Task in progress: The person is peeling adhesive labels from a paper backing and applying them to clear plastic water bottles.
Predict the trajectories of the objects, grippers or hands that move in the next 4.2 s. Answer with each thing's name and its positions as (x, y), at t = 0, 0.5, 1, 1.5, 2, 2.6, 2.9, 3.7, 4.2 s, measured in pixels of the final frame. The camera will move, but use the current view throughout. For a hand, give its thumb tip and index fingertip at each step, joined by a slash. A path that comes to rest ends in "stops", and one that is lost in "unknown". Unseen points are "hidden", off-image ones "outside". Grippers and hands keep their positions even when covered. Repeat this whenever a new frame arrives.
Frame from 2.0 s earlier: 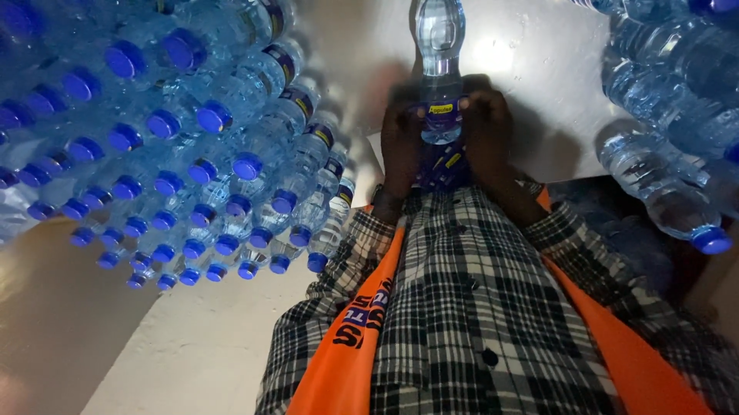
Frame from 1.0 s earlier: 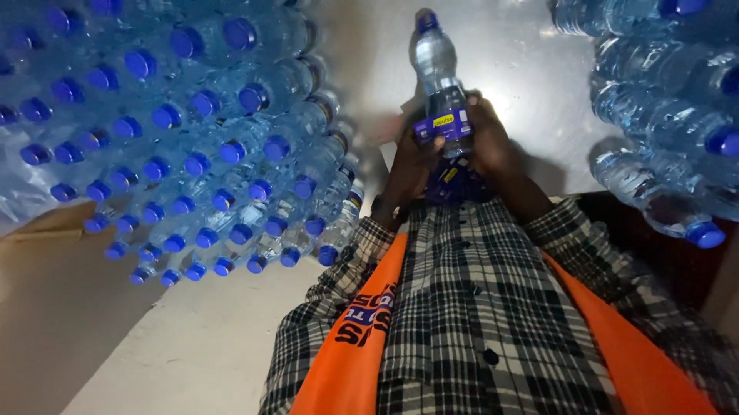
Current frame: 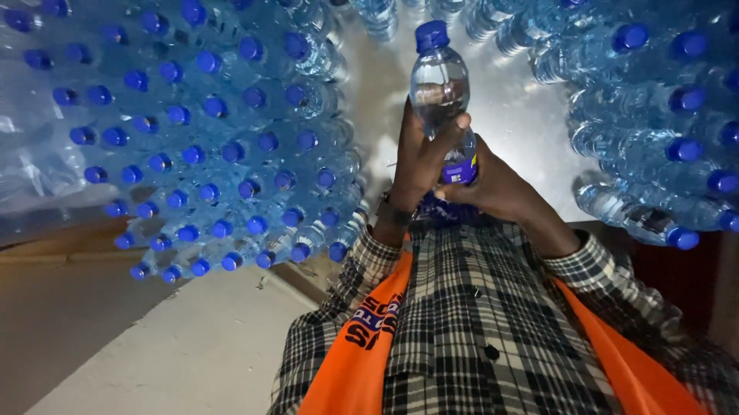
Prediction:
clear water bottle with blue cap: (442, 101) (385, 79) (347, 39) (351, 16) (365, 15) stops
clear water bottle with blue cap: (376, 16) (376, 16) (376, 16) (401, 30) (417, 37) stops
purple and yellow label: hidden hidden hidden hidden hidden (457, 169) (466, 158) (472, 182) (490, 206)
left hand: (467, 125)/(447, 90) (415, 93)/(363, 54) (373, 57)/(343, 13) (368, 35)/outside (374, 32)/outside (449, 127)/(449, 114) (465, 142)/(469, 127) (461, 167)/(464, 163) (482, 180)/(484, 177)
right hand: (431, 197)/(438, 136) (427, 164)/(431, 126) (416, 114)/(421, 89) (394, 54)/(404, 17) (444, 149)/(458, 149) (463, 163)/(456, 156) (473, 153)/(464, 142) (497, 163)/(492, 165) (518, 194)/(514, 192)

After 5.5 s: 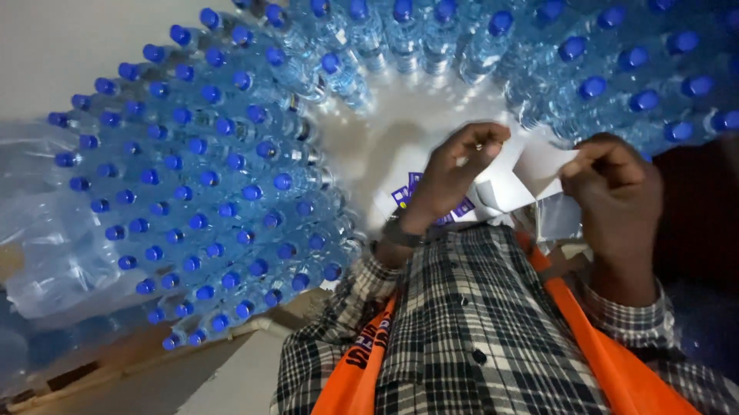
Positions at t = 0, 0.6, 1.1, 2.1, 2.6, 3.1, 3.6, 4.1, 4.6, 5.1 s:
clear water bottle with blue cap: (344, 83) (344, 83) (344, 83) (345, 80) (404, 110) (425, 97) (430, 102) (424, 101) (422, 109) (407, 141)
purple and yellow label: (540, 165) (512, 189) (424, 95) (445, 153) (422, 154) (438, 143) (439, 141) (433, 138) (433, 139) (434, 173)
left hand: (503, 154)/(511, 141) (506, 167)/(515, 159) (399, 127)/(402, 120) (362, 89)/(333, 87) (404, 123)/(392, 125) (419, 136)/(413, 142) (422, 133)/(417, 135) (416, 134)/(412, 127) (413, 137)/(413, 127) (412, 135)/(429, 136)
right hand: (572, 167)/(568, 169) (535, 161)/(520, 157) (492, 220)/(500, 201) (472, 145)/(474, 143) (438, 148)/(448, 152) (451, 127)/(456, 127) (458, 125)/(460, 124) (448, 125)/(455, 106) (452, 113)/(435, 109) (447, 145)/(424, 143)

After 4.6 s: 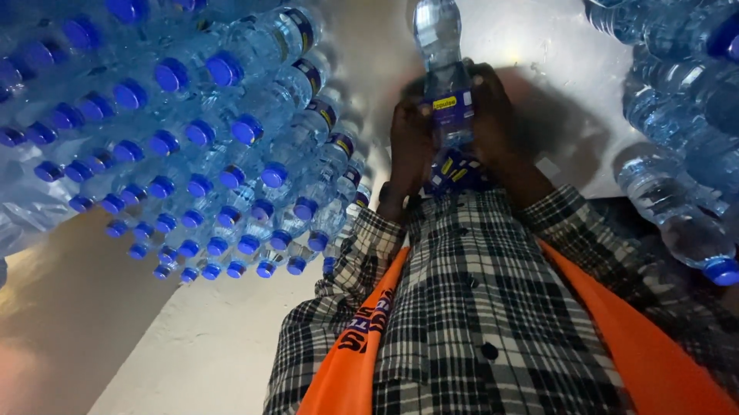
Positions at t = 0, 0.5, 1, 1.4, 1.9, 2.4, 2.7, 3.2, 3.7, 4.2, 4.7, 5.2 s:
clear water bottle with blue cap: (445, 67) (421, 107) (395, 82) (341, 82) (348, 38) (302, 70) stops
purple and yellow label: (450, 110) (445, 151) (432, 130) hidden hidden hidden hidden hidden hidden hidden hidden hidden
purple and yellow label with white backing: hidden hidden hidden hidden hidden hidden hidden (450, 177) (447, 152) (449, 169) (452, 168) (452, 155)
left hand: (428, 106)/(428, 96) (427, 104)/(444, 108) (421, 92)/(402, 80) (373, 86)/(334, 77) (380, 83)/(343, 65) (389, 110)/(379, 97) (403, 117)/(395, 104) (455, 148)/(458, 136) (443, 133)/(442, 123) (442, 136)/(441, 118) (446, 146)/(429, 128) (435, 138)/(447, 136)
right hand: (478, 77)/(456, 75) (464, 119)/(437, 117) (411, 153)/(411, 108) (384, 139)/(380, 95) (374, 53)/(370, 50) (448, 177)/(449, 169) (464, 172)/(453, 156) (470, 145)/(466, 142) (461, 146)/(460, 144) (470, 141)/(467, 142) (478, 137)/(471, 138) (471, 138)/(473, 131)

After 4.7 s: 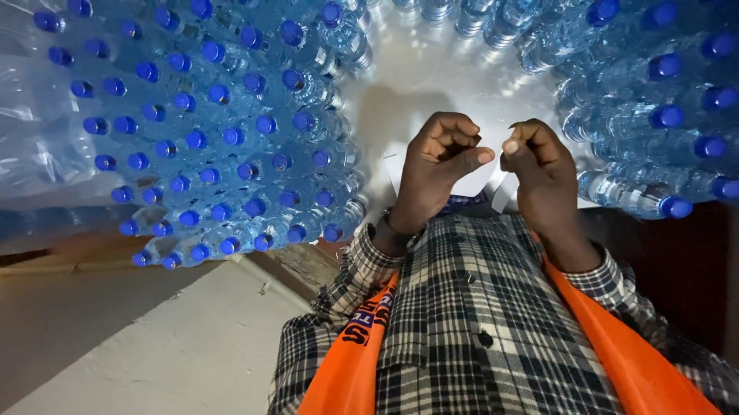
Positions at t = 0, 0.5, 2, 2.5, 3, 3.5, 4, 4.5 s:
purple and yellow label with white backing: (483, 171) (490, 160) (508, 185) (484, 161) (539, 130) (539, 128) (567, 139) (523, 113)
left hand: (488, 151)/(474, 129) (479, 142)/(491, 141) (494, 177)/(498, 182) (458, 142)/(463, 140) (483, 183)/(486, 186) (477, 182)/(482, 183) (498, 187)/(506, 183) (493, 169)/(492, 180)
right hand: (517, 144)/(508, 143) (512, 146)/(514, 138) (525, 165)/(525, 159) (503, 179)/(508, 165) (540, 170)/(546, 153) (548, 196)/(540, 182) (518, 204)/(517, 197) (522, 178)/(516, 178)

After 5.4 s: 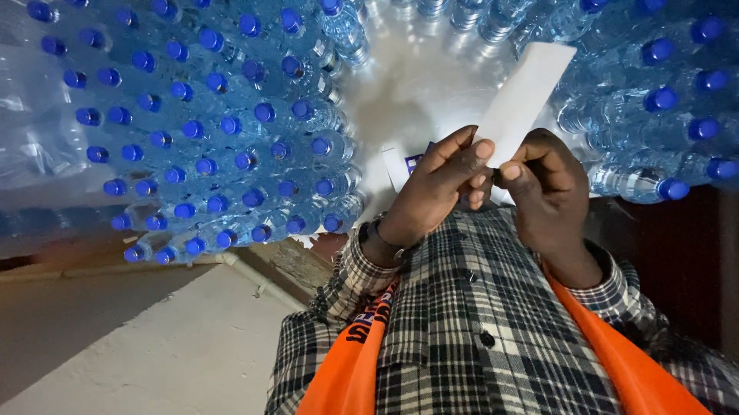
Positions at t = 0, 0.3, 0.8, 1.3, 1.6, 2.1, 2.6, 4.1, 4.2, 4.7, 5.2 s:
purple and yellow label with white backing: (524, 104) (542, 114) (528, 134) (537, 128) (545, 134) (523, 122) (525, 144) (531, 135) (522, 141) (482, 142) (464, 142)
left hand: (487, 144)/(495, 155) (490, 155)/(501, 157) (490, 159)/(486, 166) (497, 155)/(502, 154) (494, 156)/(491, 147) (488, 151)/(489, 140) (499, 161)/(490, 148) (478, 149)/(479, 154) (461, 137)/(461, 136) (440, 132)/(441, 134) (460, 139)/(444, 111)
right hand: (495, 165)/(491, 163) (506, 169)/(510, 168) (520, 170)/(516, 170) (519, 162)/(511, 163) (519, 161)/(514, 158) (524, 150)/(521, 151) (515, 161)/(514, 163) (524, 141)/(526, 141) (527, 147)/(530, 147) (522, 166)/(534, 121) (511, 151)/(517, 114)

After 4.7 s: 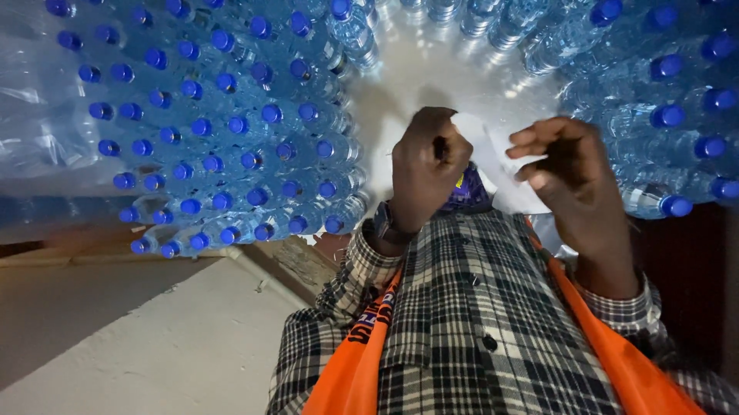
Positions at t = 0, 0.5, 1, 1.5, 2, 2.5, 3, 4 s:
purple and yellow label with white backing: (491, 148) (473, 147) (489, 155) (480, 159) (469, 155) (469, 156) (498, 143) (491, 119)
left hand: (448, 136)/(450, 138) (469, 144)/(454, 116) (504, 156)/(495, 128) (481, 139)/(465, 135) (489, 146)/(475, 130) (489, 145)/(483, 134) (474, 145)/(493, 127) (469, 132)/(472, 125)
right hand: (530, 173)/(544, 129) (519, 157)/(527, 120) (515, 164)/(510, 141) (501, 173)/(500, 136) (495, 145)/(496, 135) (511, 142)/(511, 142) (535, 131)/(529, 133) (549, 153)/(535, 132)

